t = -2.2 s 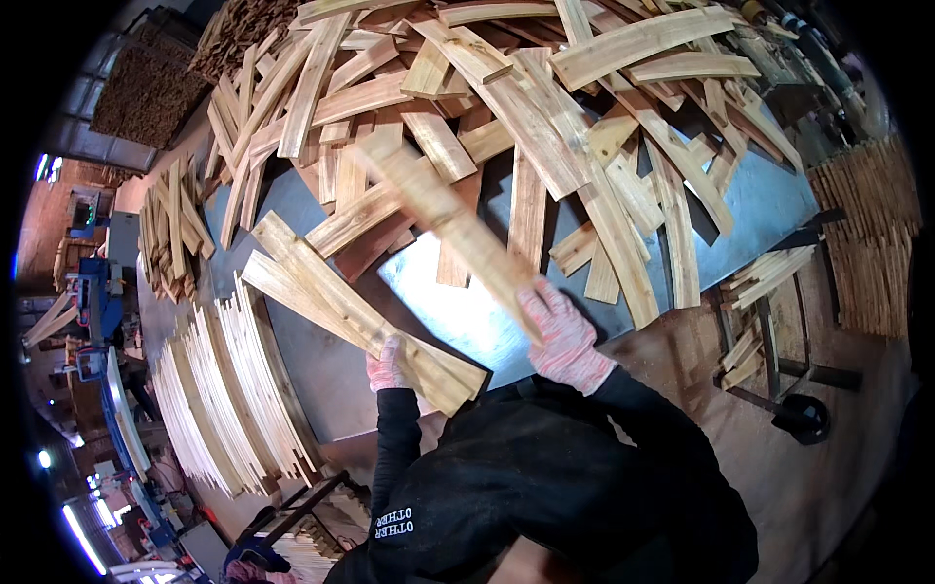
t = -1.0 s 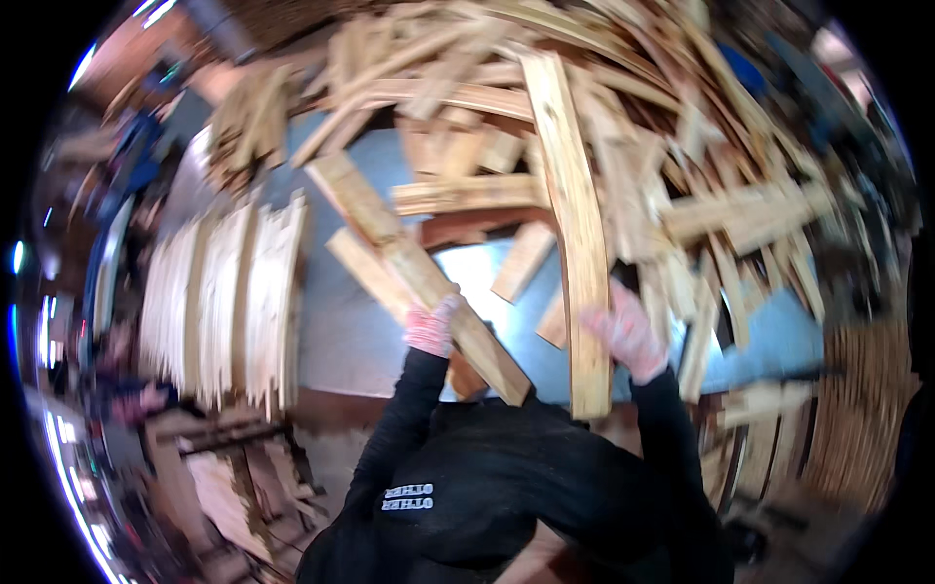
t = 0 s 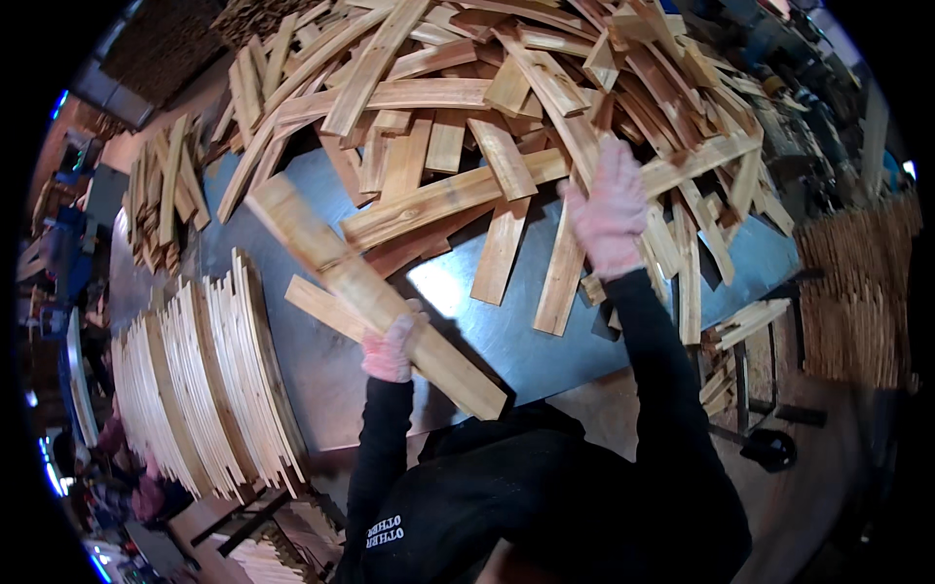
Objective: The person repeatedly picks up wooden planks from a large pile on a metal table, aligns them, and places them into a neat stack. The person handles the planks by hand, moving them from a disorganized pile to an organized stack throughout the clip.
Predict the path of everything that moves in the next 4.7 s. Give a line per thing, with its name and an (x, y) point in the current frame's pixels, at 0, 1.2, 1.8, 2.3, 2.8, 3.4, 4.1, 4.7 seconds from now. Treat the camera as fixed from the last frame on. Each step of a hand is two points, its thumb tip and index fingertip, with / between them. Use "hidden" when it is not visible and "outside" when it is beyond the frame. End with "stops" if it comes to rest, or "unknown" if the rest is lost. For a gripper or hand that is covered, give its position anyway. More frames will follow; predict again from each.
pale wooden plank: (373, 299) (327, 275) (343, 312) (269, 371) (261, 442) (226, 413) (186, 415) (157, 429)
reddish wooden plank: hidden (662, 193) (413, 263) (362, 264) (304, 378) (241, 398) (196, 399) (166, 421)
left hand: (406, 317)/(397, 299) (325, 290)/(341, 256) (381, 301)/(382, 297) (285, 347)/(298, 336) (269, 406)/(286, 396) (272, 418)/(252, 384) (232, 437)/(221, 407) (194, 464)/(187, 445)
right hand: (558, 192)/(603, 141) (575, 41)/(497, 23) (428, 327)/(427, 258) (399, 303)/(390, 260) (358, 381)/(333, 348) (242, 348)/(215, 326) (278, 393)/(292, 346) (204, 390)/(215, 351)

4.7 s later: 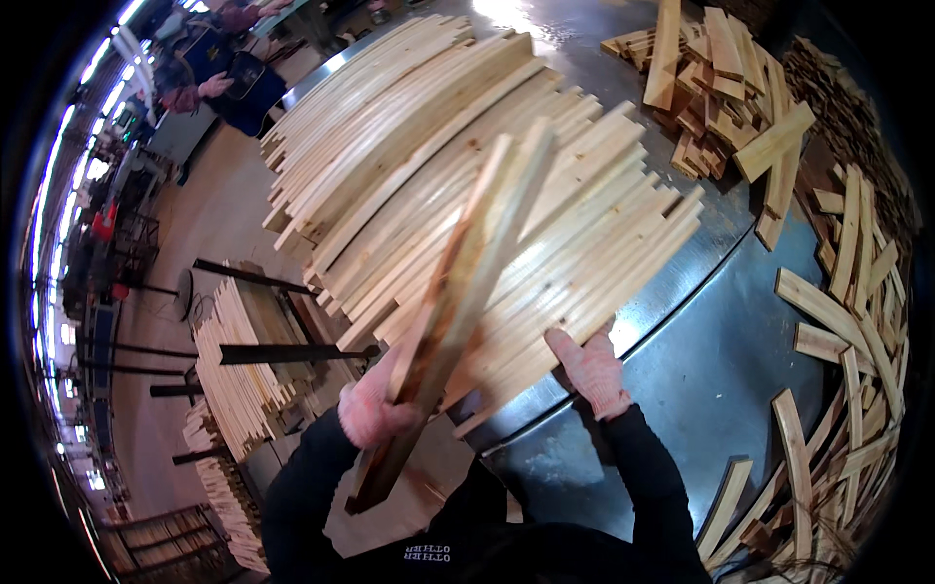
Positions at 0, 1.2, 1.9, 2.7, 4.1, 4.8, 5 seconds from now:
pale wooden plank: (443, 299) (472, 261) stops
light wooden plank: (723, 507) (708, 533) (726, 490) (758, 548) (692, 513) (659, 472) (665, 357)
reddish wooden plank: (467, 299) (480, 270) stops
tan wooden plank: hidden hidden (823, 563) (758, 583) (703, 537) (667, 491) (664, 430)
pinkish wooden plank: hidden hidden hidden outside (691, 528) (679, 464) (671, 399)
slim wooden plank: hidden hidden hidden hidden (830, 479) (801, 445) (762, 456)
left hand: (416, 412)/(426, 346) (630, 518)/(640, 487) (712, 542)/(712, 517) (753, 572)/(758, 550) (697, 522)/(699, 504) (680, 457)/(677, 446) (690, 385)/(673, 376)
right hand: (551, 334)/(604, 311) (702, 533)/(720, 522) (829, 542)/(847, 538) (756, 581)/outside (809, 517)/(829, 499) (781, 497)/(791, 476) (742, 483)/(746, 465)

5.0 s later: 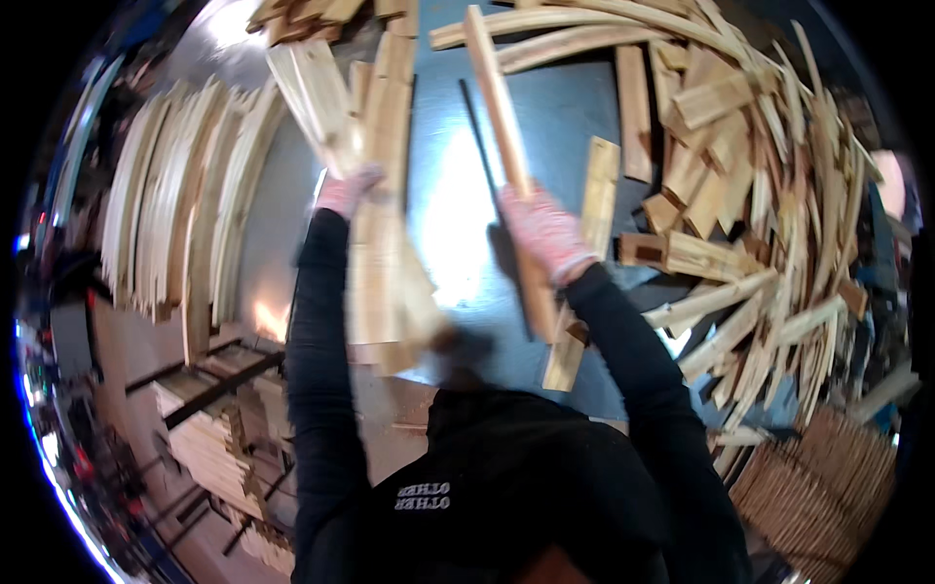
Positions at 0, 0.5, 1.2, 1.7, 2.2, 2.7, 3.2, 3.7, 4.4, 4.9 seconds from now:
light wooden plank: (351, 175) (408, 207) (405, 210) (330, 220) (270, 232) hidden hidden hidden hidden hidden
knotty wooden plank: (592, 248) (587, 251) (441, 231) (377, 205) (319, 217) (324, 214) (359, 202) (291, 203) (276, 226) (276, 226)
tan wooden plank: (365, 219) (422, 209) (420, 207) (334, 218) (267, 230) (195, 211) (258, 256) (259, 226) hidden hidden
pinkish wooden plank: (386, 197) (429, 213) (423, 206) (353, 215) (290, 224) (299, 218) (282, 249) (252, 225) hidden hidden
slim wooden plank: (511, 168) (440, 214) (431, 211) (363, 211) (299, 222) (303, 216) hidden hidden hidden hidden
left hand: (378, 175)/(379, 181) (443, 278)/(384, 230) (427, 308)/(396, 260) (333, 277)/(329, 257) (260, 290)/(264, 279) (243, 359)/(234, 323) (296, 357)/(298, 320) (285, 329)/(249, 294) (211, 273)/(196, 261) (221, 272)/(193, 245)
right hand: (504, 203)/(516, 189) (539, 272)/(579, 251) (475, 278)/(468, 270) (348, 264)/(387, 216) (273, 275)/(321, 241) (285, 267)/(303, 251) (314, 261)/(345, 248) (249, 263)/(261, 231) (224, 198)/(205, 196) (312, 250)/(335, 219)

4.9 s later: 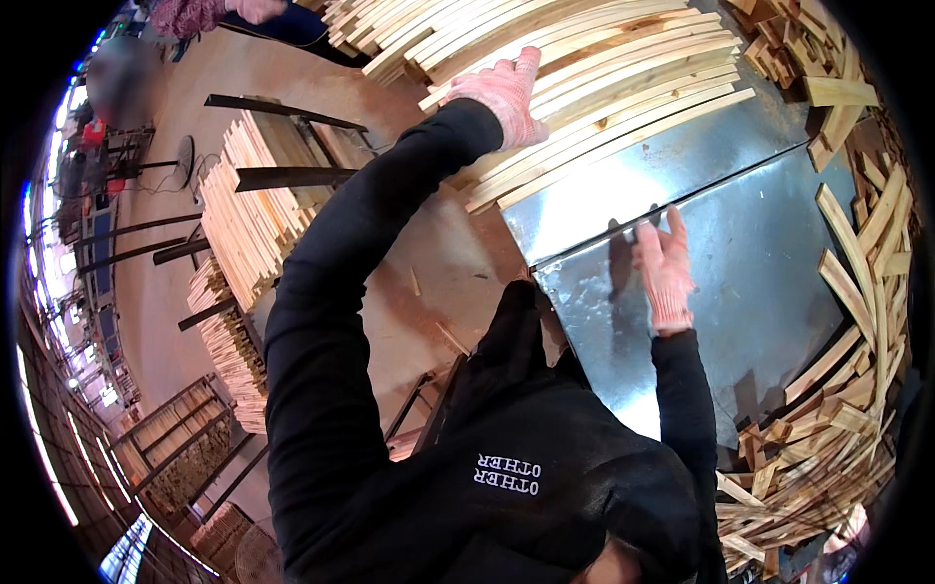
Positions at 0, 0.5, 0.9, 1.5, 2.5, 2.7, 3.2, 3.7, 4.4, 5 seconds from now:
knotted pale plank: hidden hidden hidden hidden (853, 422) (816, 413) (839, 397) (785, 401) (676, 332) (677, 310)
knotted tan plank: hidden hidden hidden hidden (831, 448) (831, 448) (827, 424) (779, 431) (751, 342) (711, 290)
smooth wooden plank: hidden hidden hidden hidden hidden hidden hidden hidden (834, 356) (815, 299)
left hand: (538, 125)/(527, 52) (474, 201)/(468, 188) (356, 288)/(387, 265) (533, 159)/(491, 62) (785, 380)/(785, 348) (818, 397)/(811, 400) (829, 414)/(838, 373) (729, 430)/(728, 404) (667, 382)/(664, 362) (662, 376)/(660, 355)
right hand: (641, 224)/(664, 210) (597, 164)/(606, 168) (581, 153)/(622, 155) (569, 123)/(613, 133) (837, 398)/(837, 416) (799, 453)/(813, 435) (813, 434)/(798, 440) (745, 464)/(750, 440) (721, 389)/(752, 379) (763, 315)/(782, 332)

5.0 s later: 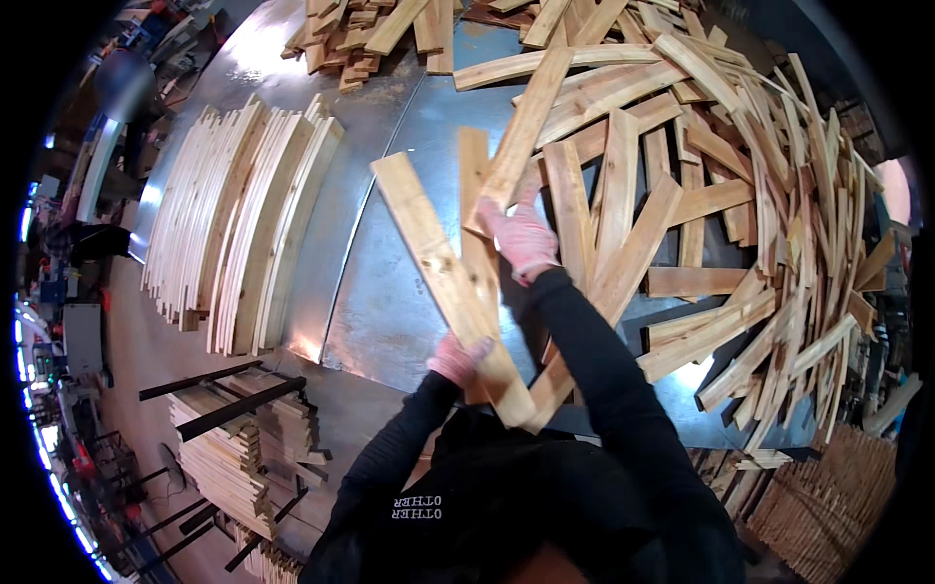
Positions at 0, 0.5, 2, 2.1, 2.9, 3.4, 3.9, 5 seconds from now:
knotted tan plank: (478, 241) (459, 277) (479, 266) (479, 266) (479, 266) (478, 255) (412, 267) (427, 226)
smooth wooden plank: (522, 134) (547, 181) (454, 273) (454, 273) (457, 254) (426, 280) (403, 260) (405, 220)
long tan plank: (617, 285) (617, 285) (627, 285) (618, 281) (626, 247) (419, 267) (409, 263) (413, 220)
reddish-brown plank: (571, 219) (571, 219) (571, 219) (571, 219) (571, 219) (571, 219) (581, 253) (531, 187)
left hand: (493, 338)/(486, 325) (454, 340)/(417, 314) (336, 253)/(299, 217) (392, 287)/(356, 239) (469, 303)/(443, 282) (447, 303)/(421, 299) (436, 327)/(376, 294) (427, 336)/(384, 292)
right hand: (502, 204)/(556, 187) (533, 282)/(545, 249) (604, 354)/(650, 322) (580, 342)/(621, 306) (598, 300)/(645, 288) (476, 334)/(506, 296) (546, 303)/(589, 270) (519, 251)/(570, 227)

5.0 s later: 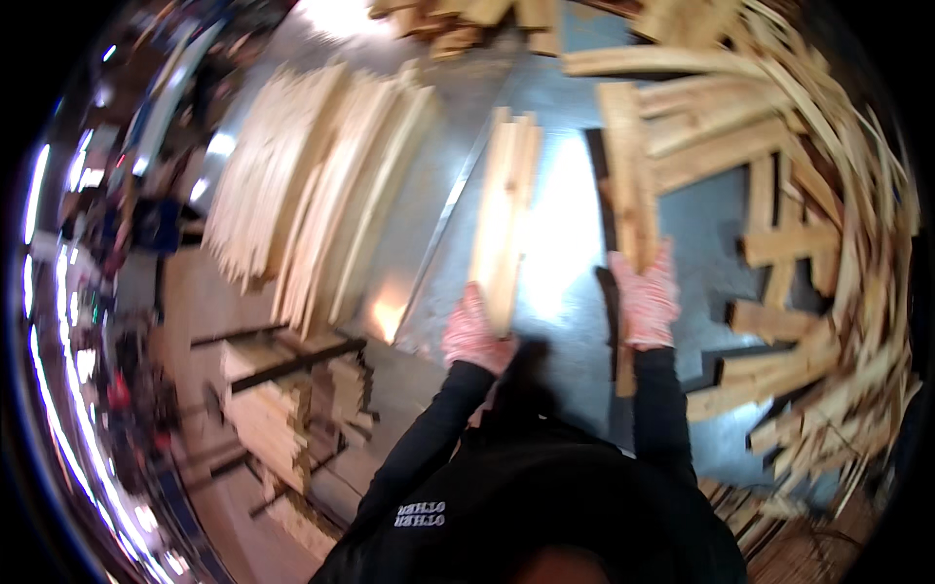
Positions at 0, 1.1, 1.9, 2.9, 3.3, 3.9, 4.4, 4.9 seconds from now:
knotted tan plank: (508, 212) (510, 266) (407, 246) (362, 245) (362, 245) (362, 245) hidden hidden
smooth wooden plank: (494, 212) (477, 259) (389, 243) (363, 237) hidden hidden hidden hidden
long tan plank: (501, 212) (497, 262) (407, 248) (381, 240) hidden hidden hidden hidden
reddish-brown plank: (633, 197) (509, 265) (416, 239) (389, 238) (389, 238) (389, 238) hidden hidden
left hand: (504, 335)/(465, 286) (351, 233)/(320, 219) (286, 281)/(264, 274) (345, 269)/(301, 229) (296, 252)/(285, 266) (353, 265)/(306, 222) (325, 317)/(343, 283) (242, 440)/(233, 437)
right hand: (612, 261)/(663, 242) (497, 293)/(553, 247) (435, 237)/(439, 233) (396, 257)/(434, 216) (347, 246)/(393, 210) (363, 249)/(387, 218) (366, 247)/(365, 246) (283, 393)/(277, 379)

